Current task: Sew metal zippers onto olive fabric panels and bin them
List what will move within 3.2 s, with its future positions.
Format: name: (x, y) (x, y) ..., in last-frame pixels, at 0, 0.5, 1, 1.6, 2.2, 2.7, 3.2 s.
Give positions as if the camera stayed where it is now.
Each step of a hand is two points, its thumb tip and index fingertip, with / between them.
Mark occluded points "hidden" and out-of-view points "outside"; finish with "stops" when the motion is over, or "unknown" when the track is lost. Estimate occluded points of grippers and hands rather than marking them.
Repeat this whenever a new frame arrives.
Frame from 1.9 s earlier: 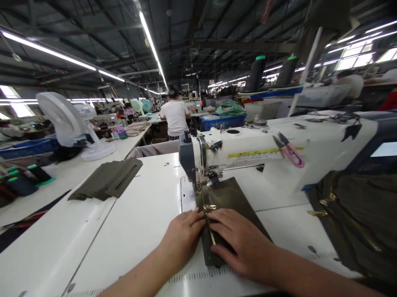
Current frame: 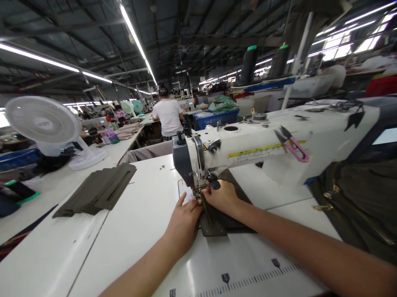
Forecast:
olive fabric panel with metal zipper and slotted facing: (223, 206) (225, 201) (223, 194) (224, 196) (222, 184) stops
left hand: (195, 215)/(205, 211) (201, 225)/(210, 219) (197, 216)/(206, 206) (202, 219)/(208, 217) (200, 203)/(202, 204) stops
right hand: (205, 188)/(208, 193) (220, 239)/(205, 222) (212, 215)/(201, 208) (215, 219)/(205, 213) (209, 200)/(200, 198) (211, 199)/(204, 198) (209, 198)/(204, 200)

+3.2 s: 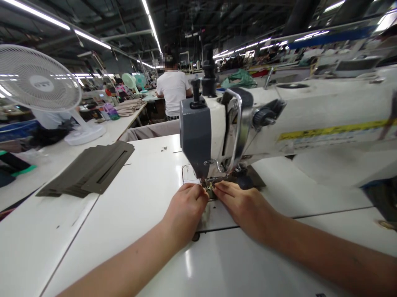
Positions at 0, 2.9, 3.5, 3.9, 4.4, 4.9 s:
olive fabric panel with metal zipper and slotted facing: (241, 179) (270, 228) (260, 233) (256, 227) (255, 222) (253, 222)
left hand: (206, 199)/(209, 201) (208, 218)/(213, 211) (205, 200)/(210, 202) (206, 198)/(209, 201) (203, 197)/(208, 199) (200, 196)/(207, 198)

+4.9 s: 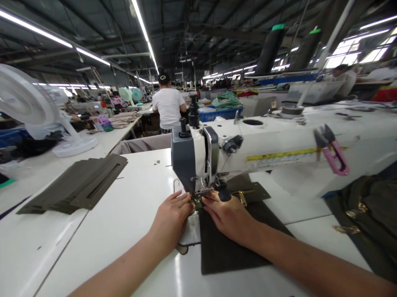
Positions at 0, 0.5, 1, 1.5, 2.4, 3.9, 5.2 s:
olive fabric panel with metal zipper and slotted facing: (237, 233) (236, 233) (235, 233) (235, 232) (200, 256) (200, 251) (202, 247)
left hand: (191, 209)/(197, 212) (191, 208)/(197, 210) (190, 207)/(198, 210) (189, 208)/(196, 208) (195, 218)/(200, 213) (192, 219)/(197, 208) (191, 218)/(198, 209)
right hand: (208, 206)/(201, 206) (207, 205)/(201, 208) (207, 204)/(201, 207) (208, 204)/(205, 203) (205, 247)/(199, 224) (212, 240)/(200, 220) (212, 239)/(199, 221)

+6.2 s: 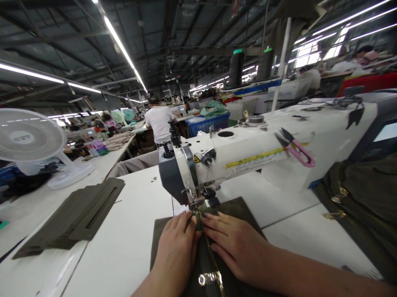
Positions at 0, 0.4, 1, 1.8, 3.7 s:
olive fabric panel with metal zipper and slotted facing: (206, 254) (206, 255) (207, 255) outside hidden
left hand: (195, 230)/(198, 220) (194, 231)/(198, 220) (195, 233)/(199, 223) outside/(210, 276) unknown
right hand: (215, 244)/(201, 233) (215, 244)/(199, 233) (215, 247)/(200, 236) outside/(230, 276) unknown

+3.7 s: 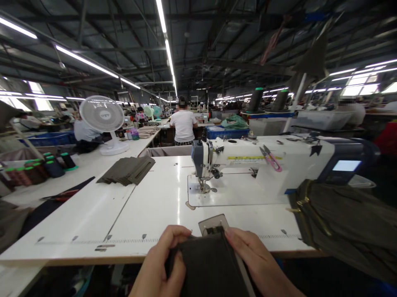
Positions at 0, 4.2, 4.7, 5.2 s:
olive fabric panel with metal zipper: (341, 213) (341, 213) (376, 224) (246, 211)
olive slotted facing strip: hidden (182, 190) (187, 192) (194, 195)
left hand: (182, 252)/(191, 240) (184, 223)/(181, 208) unknown

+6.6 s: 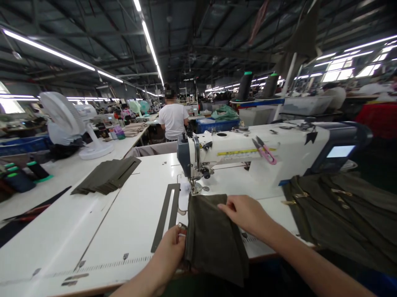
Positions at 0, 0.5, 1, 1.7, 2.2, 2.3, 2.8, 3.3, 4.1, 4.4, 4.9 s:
olive fabric panel with metal zipper: (212, 235) (220, 229) (226, 232) (230, 225) (224, 216) (225, 217) (223, 218) (220, 219) (222, 215) (221, 221) (225, 221)
olive slotted facing strip: (166, 214) (166, 214) (166, 214) (166, 214) (166, 214) (166, 214) (166, 214) (166, 214) (171, 224) (173, 228) (201, 227)
left hand: (195, 228)/(192, 236) (197, 235)/(193, 237) (205, 257)/(203, 209) (209, 254)/(200, 203) (211, 250)/(199, 197) (210, 251)/(199, 197) (207, 254)/(198, 199) (209, 295)/(213, 261) (166, 257)/(174, 226) (163, 217)/(175, 212) (189, 215)/(196, 211)
right hand: (221, 204)/(230, 212) (236, 201)/(239, 207) (226, 203)/(227, 192) (228, 183)/(226, 178) (243, 211)/(241, 199) (246, 210)/(243, 201) (221, 211)/(223, 192) (206, 214)/(200, 199) (205, 209)/(201, 195) (205, 215)/(199, 199) (208, 219)/(198, 202)

